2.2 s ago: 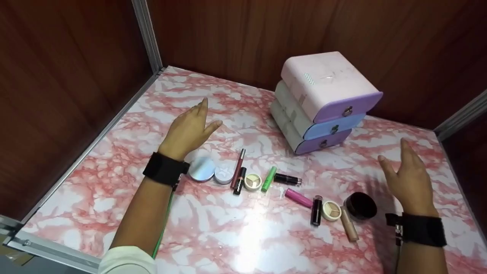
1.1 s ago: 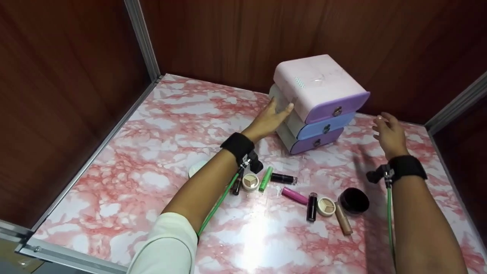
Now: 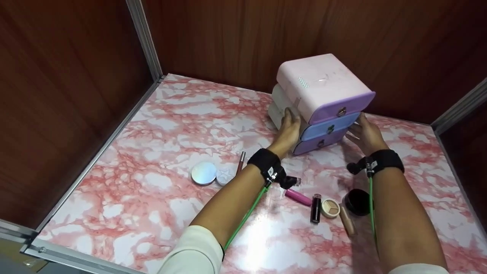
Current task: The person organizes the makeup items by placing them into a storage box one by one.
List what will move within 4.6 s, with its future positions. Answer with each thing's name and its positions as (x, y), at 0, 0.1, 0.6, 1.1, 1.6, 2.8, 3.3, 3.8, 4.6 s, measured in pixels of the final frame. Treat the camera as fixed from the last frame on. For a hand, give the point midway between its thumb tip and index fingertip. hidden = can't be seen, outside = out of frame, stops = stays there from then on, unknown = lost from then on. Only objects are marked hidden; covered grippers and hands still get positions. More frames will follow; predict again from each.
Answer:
pastel three-drawer storage box: (321, 104) (321, 105) (320, 106) (316, 109) (311, 111) (306, 112) stops
purple drawer with ring pull: (341, 109) (340, 109) (335, 113) (325, 117) (314, 120) (305, 122) stops
left hand: (296, 108) (296, 109) (291, 111) (283, 110) (274, 108) (269, 111) (268, 119) (271, 121) (270, 123)
right hand: (361, 112) (360, 112) (359, 119) (351, 127) (342, 134) (337, 139) (336, 138) (310, 129) (303, 126)

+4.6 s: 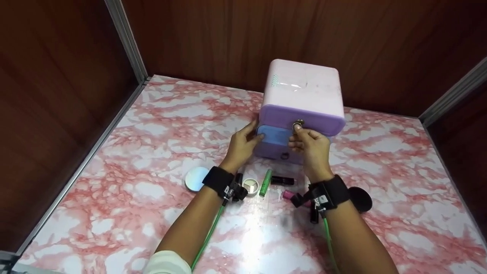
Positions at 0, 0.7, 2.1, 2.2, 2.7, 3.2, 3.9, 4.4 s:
purple drawer with ring pull: (300, 122) (301, 135) (301, 151) stops
right hand: (299, 127) (301, 142) (302, 164) (302, 165) (300, 166) (299, 169) (297, 171) (313, 177)

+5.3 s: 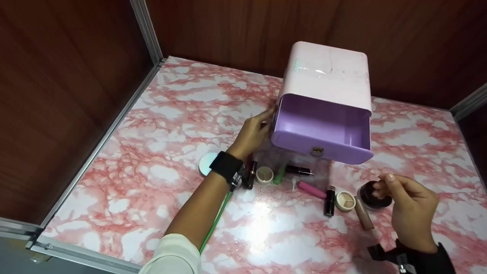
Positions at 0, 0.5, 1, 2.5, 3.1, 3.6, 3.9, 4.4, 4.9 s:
round black-lidded jar: (374, 195) (374, 195) (374, 195) (410, 153) (371, 117) (350, 127) (347, 130) (347, 134) (342, 137)
right hand: (389, 175) (405, 188) (386, 188) (405, 146) (368, 110) (346, 118) (340, 124) (339, 129) (341, 132)

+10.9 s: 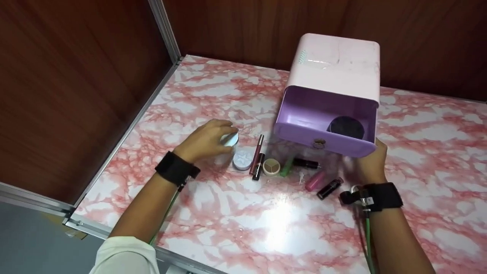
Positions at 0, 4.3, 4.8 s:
round iridescent compact: (228, 138) (299, 116) (299, 116)
left hand: (239, 138) (318, 100) (284, 91)

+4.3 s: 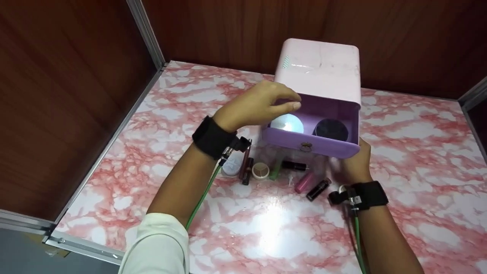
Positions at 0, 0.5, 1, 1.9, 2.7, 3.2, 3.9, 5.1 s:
purple drawer with ring pull: (310, 139) (310, 139) (310, 139) (311, 139) (313, 136) (315, 128) (315, 115) (316, 106)
left hand: (303, 103) (270, 96) (265, 111) (265, 137) (268, 132) (271, 124) (273, 110) (275, 97)

